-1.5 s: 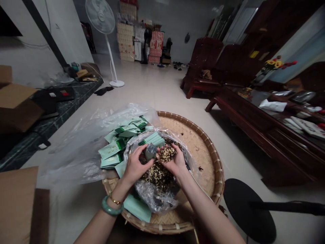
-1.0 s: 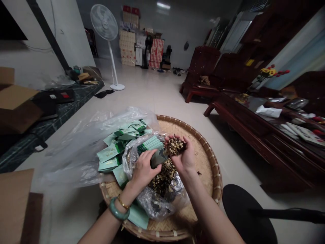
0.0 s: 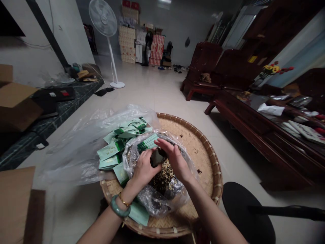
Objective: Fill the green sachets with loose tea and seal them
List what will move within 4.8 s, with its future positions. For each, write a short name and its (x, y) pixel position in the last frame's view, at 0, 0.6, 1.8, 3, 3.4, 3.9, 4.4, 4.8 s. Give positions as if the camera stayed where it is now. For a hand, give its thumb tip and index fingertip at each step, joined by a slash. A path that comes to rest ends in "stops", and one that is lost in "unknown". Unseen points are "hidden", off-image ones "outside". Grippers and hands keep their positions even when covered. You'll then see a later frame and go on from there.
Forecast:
green sachet: (157, 157) (154, 160) (154, 161) (159, 163) (158, 160) (158, 159) (156, 171) (156, 177)
left hand: (158, 162)/(157, 149) (156, 162)/(158, 149) (156, 164)/(158, 155) (163, 165)/(162, 161) (164, 166)/(162, 160) (159, 174)/(158, 170) (161, 176)/(164, 167) (161, 165)/(159, 167)
right hand: (177, 144)/(161, 140) (164, 160)/(157, 150) (160, 164)/(157, 160) (166, 157)/(167, 154) (163, 155)/(167, 161) (167, 152)/(167, 156) (164, 177)/(162, 177) (163, 163)/(164, 164)

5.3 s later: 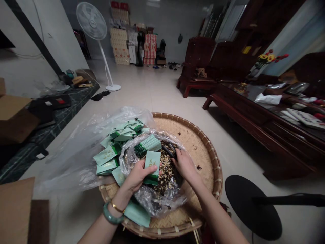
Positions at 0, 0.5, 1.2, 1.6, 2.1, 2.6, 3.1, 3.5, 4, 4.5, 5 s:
green sachet: (152, 167) (148, 166) (152, 170) (152, 170) (152, 167) (153, 167) (155, 168) (153, 178) (150, 161) (146, 131) (146, 131)
black handheld heat sealer: (171, 151) (174, 153) (165, 159) (165, 158) (174, 156) (171, 158) (173, 158) (168, 157) stops
left hand: (160, 167)/(159, 163) (156, 165)/(156, 162) (161, 170)/(158, 169) (153, 157)/(158, 162) (151, 154)/(158, 159) (151, 154)/(158, 159) (154, 158)/(157, 162) (156, 162)/(154, 169) (143, 148)/(143, 153) (142, 149)/(141, 144) (153, 162)/(157, 161)
right hand: (174, 158)/(173, 152) (176, 162)/(175, 153) (169, 165)/(165, 160) (169, 163)/(165, 159) (176, 161)/(171, 162) (173, 163)/(169, 157) (171, 159)/(170, 153) (156, 166)/(156, 170) (168, 157)/(167, 155) (167, 162)/(166, 160) (169, 160)/(166, 154)

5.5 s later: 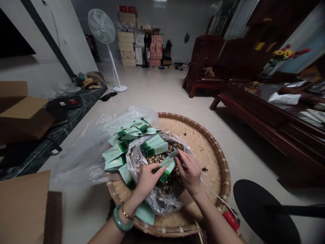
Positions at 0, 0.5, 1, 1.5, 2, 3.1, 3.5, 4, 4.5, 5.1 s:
green sachet: (167, 166) (167, 165) (167, 163) (168, 166) (167, 168) (162, 165) (158, 160) (153, 157) stops
left hand: (165, 168)/(167, 166) (165, 168)/(167, 168) (160, 165)/(162, 162) (152, 152)/(152, 143) (147, 150)/(152, 144) (160, 169)/(164, 156) (157, 166)/(157, 154) (153, 162)/(151, 151) stops
right hand: (178, 159)/(176, 150) (179, 159)/(175, 153) (176, 168)/(174, 167) (171, 168)/(169, 174) (171, 170)/(173, 179) (164, 161)/(159, 166) (174, 160)/(169, 161) (162, 173)/(162, 156) (158, 183)/(154, 163) (170, 159)/(168, 155)

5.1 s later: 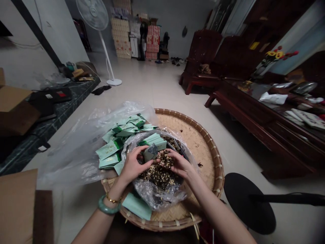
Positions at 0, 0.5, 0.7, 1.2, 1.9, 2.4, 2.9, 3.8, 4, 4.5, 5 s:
green sachet: (150, 153) (154, 155) (155, 155) (161, 155) (159, 158) (159, 157) (159, 159) (157, 160) (158, 162) (161, 159) (159, 167)
handful of loose tea: (166, 161) (172, 154) (174, 153) (177, 146) hidden hidden hidden hidden hidden hidden hidden
left hand: (150, 159)/(149, 147) (153, 161)/(153, 149) (154, 161)/(154, 150) (161, 160)/(161, 149) (161, 161)/(160, 150) (161, 161)/(158, 146) (161, 161)/(163, 146) (158, 163)/(161, 153) (157, 163)/(160, 156) (166, 169)/(165, 156) (164, 168)/(167, 162)
right hand: (167, 156)/(165, 152) (177, 145)/(172, 146) (178, 144)/(174, 142) (188, 135)/(181, 135) (180, 139)/(165, 136) (181, 139)/(170, 134) (166, 158)/(163, 158) (165, 165)/(160, 164) (167, 165)/(162, 164) (166, 153)/(167, 154) (172, 170)/(167, 170)

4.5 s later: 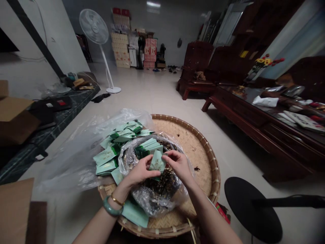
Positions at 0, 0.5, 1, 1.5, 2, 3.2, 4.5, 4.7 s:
green sachet: (156, 163) (154, 170) (153, 168) (150, 162) (156, 166) (150, 167) (153, 171) (154, 167)
black handheld heat sealer: hidden hidden hidden hidden hidden (170, 151) (164, 159) (168, 157)
left hand: (162, 173)/(161, 160) (160, 172)/(163, 166) (159, 173)/(160, 173) (157, 169)/(156, 163) (160, 183)/(159, 173) (158, 168)/(155, 162) (162, 172)/(160, 169) (163, 173)/(160, 171)
right hand: (161, 156)/(162, 158) (166, 172)/(160, 172) (160, 166)/(158, 169) (168, 157)/(167, 155) (158, 153)/(160, 157) (174, 160)/(174, 152) (168, 164)/(164, 162) (171, 162)/(167, 163)

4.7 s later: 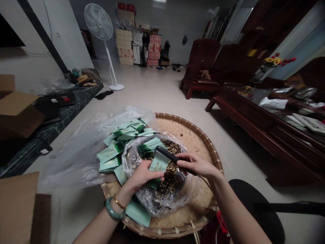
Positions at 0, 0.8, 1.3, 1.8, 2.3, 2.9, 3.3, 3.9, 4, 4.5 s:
green sachet: (158, 167) (159, 165) (161, 167) (157, 180) (139, 126) hidden hidden hidden hidden hidden
green sachet: hidden hidden hidden hidden hidden hidden hidden (162, 164) (161, 169) (157, 176)
black handheld heat sealer: (174, 158) (176, 157) (181, 166) (180, 176) stops
left hand: (167, 174)/(164, 171) (166, 171)/(163, 169) (168, 176)/(166, 167) (160, 164)/(159, 174) (127, 137)/(123, 133) (150, 153)/(151, 154) (149, 151)/(150, 153) (153, 165)/(154, 167) (152, 167)/(153, 169) (155, 182)/(161, 169)
right hand: (176, 163)/(171, 164) (179, 163)/(174, 158) (178, 164)/(176, 158) (163, 168)/(162, 172) (176, 160)/(172, 156) (167, 156)/(165, 149) (166, 152)/(165, 147) (161, 166)/(161, 170) (165, 167)/(160, 172) (162, 176)/(155, 181)

